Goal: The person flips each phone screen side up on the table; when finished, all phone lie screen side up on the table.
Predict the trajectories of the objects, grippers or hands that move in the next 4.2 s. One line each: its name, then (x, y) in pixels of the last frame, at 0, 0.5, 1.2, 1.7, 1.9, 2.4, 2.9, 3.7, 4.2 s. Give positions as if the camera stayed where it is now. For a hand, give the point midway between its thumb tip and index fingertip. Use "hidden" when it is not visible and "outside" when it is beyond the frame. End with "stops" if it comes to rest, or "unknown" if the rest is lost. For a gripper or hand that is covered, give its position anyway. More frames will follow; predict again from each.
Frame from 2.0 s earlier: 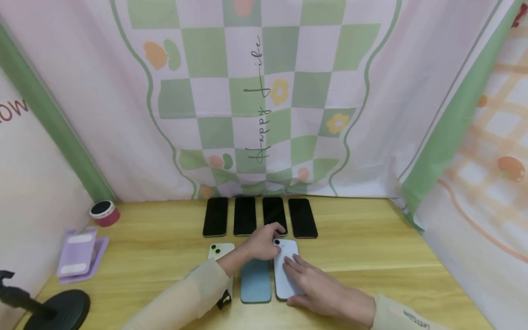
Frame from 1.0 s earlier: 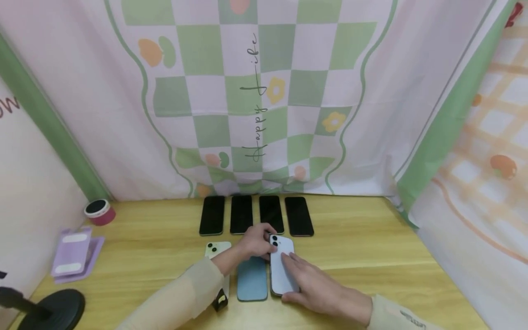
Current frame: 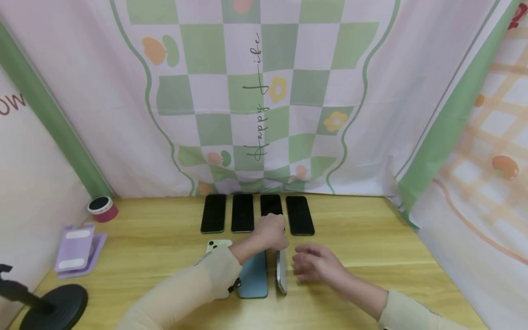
left hand: (288, 240) (303, 232) (308, 230) (303, 259) (301, 259) (302, 260) (301, 258) (263, 251) (259, 254)
right hand: (308, 253) (306, 261) (314, 271) (310, 271) (307, 275) (304, 284) (301, 281) (263, 283) (261, 281)

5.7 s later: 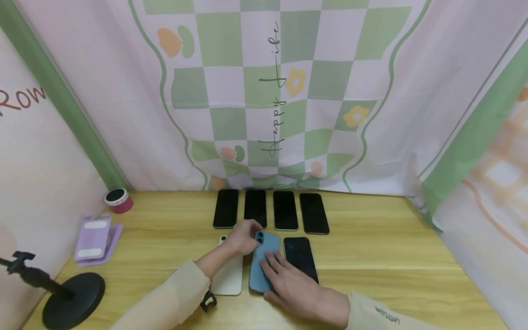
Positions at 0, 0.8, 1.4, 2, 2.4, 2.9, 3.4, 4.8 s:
left hand: (270, 237) (267, 239) (274, 239) (290, 237) (289, 237) (278, 255) (274, 259) (249, 256)
right hand: (271, 277) (277, 272) (284, 265) (290, 266) (294, 267) (291, 264) (276, 274) (250, 282)

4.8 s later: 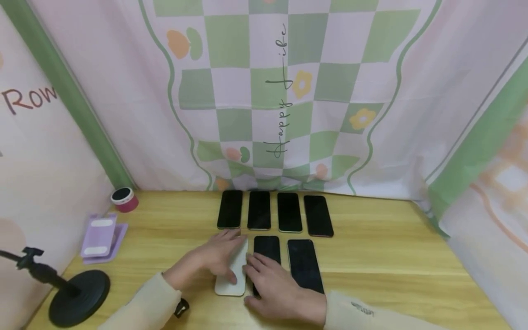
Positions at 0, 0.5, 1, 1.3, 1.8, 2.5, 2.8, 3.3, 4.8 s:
cream smartphone: (233, 266) (232, 265) (232, 265) (232, 265) (232, 261) (225, 262) (221, 264) (233, 264) (237, 266)
left hand: (253, 257) (241, 258) (244, 247) (243, 235) (240, 238) (235, 237) (234, 236) (252, 236) (249, 247)
right hand: (254, 283) (242, 281) (242, 282) (241, 283) (241, 275) (242, 272) (243, 271) (252, 267) (258, 264)

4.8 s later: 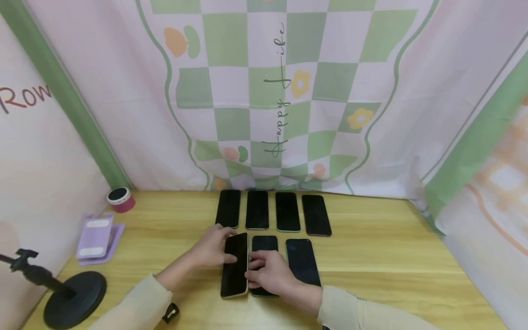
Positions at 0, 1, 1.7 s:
right hand: (256, 264) (238, 279) (233, 288)

